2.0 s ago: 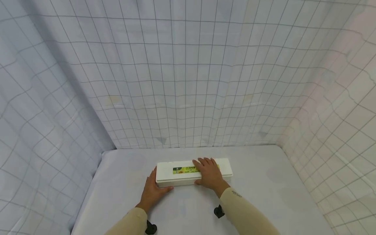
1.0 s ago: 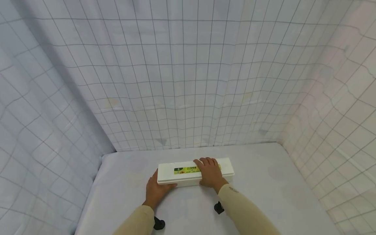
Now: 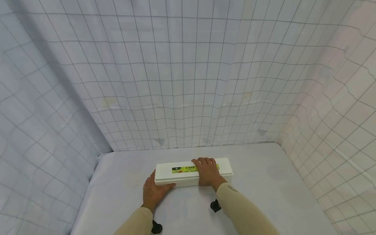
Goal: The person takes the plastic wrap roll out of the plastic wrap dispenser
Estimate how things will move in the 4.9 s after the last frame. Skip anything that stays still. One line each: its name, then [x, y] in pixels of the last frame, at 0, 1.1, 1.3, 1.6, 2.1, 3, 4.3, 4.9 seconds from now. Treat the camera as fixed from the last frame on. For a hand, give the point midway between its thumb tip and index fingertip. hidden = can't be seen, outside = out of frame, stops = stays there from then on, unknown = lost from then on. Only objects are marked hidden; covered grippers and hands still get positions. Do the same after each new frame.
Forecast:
white dispenser lid with yellow-green label: [193, 169] [193, 169] [193, 168] [193, 168] [194, 166] [192, 165] [199, 163] [210, 163]
right hand: [190, 169] [190, 170] [190, 170] [190, 169] [191, 168] [187, 167] [194, 166] [205, 166]

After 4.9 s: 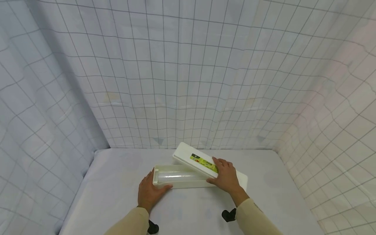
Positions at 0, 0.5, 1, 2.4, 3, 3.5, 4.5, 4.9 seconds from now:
white dispenser lid with yellow-green label: [209, 166] [219, 166] [225, 166] [242, 169] [253, 172] [263, 178] [274, 189] [274, 191]
right hand: [204, 168] [213, 169] [219, 169] [236, 172] [246, 176] [256, 181] [266, 192] [266, 192]

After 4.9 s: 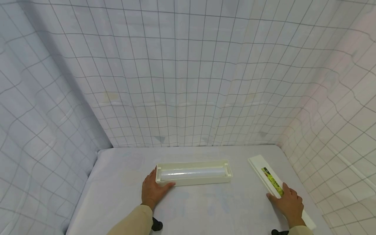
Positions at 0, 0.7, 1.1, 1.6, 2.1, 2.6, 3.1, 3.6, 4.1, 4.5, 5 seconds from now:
right hand: [269, 188] [269, 179] [262, 172] [249, 167] [236, 162] [224, 160] [213, 163] [208, 164] [202, 167] [200, 168] [198, 170]

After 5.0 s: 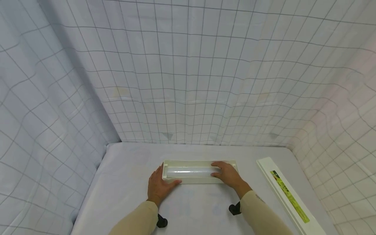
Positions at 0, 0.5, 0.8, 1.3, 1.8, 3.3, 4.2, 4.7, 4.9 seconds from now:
clear plastic wrap roll: [199, 172] [199, 172] [199, 172] [199, 171] [199, 171] [201, 170] [206, 169] [211, 167] [212, 166]
right hand: [205, 170] [204, 171] [203, 172] [202, 171] [203, 171] [205, 169] [212, 168] [216, 166] [218, 166]

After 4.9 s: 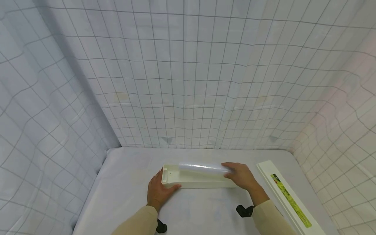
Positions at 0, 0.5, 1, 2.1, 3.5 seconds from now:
clear plastic wrap roll: [211, 170] [218, 166] [233, 163] [251, 173] [249, 178]
right hand: [217, 169] [224, 168] [239, 169] [255, 182] [253, 187]

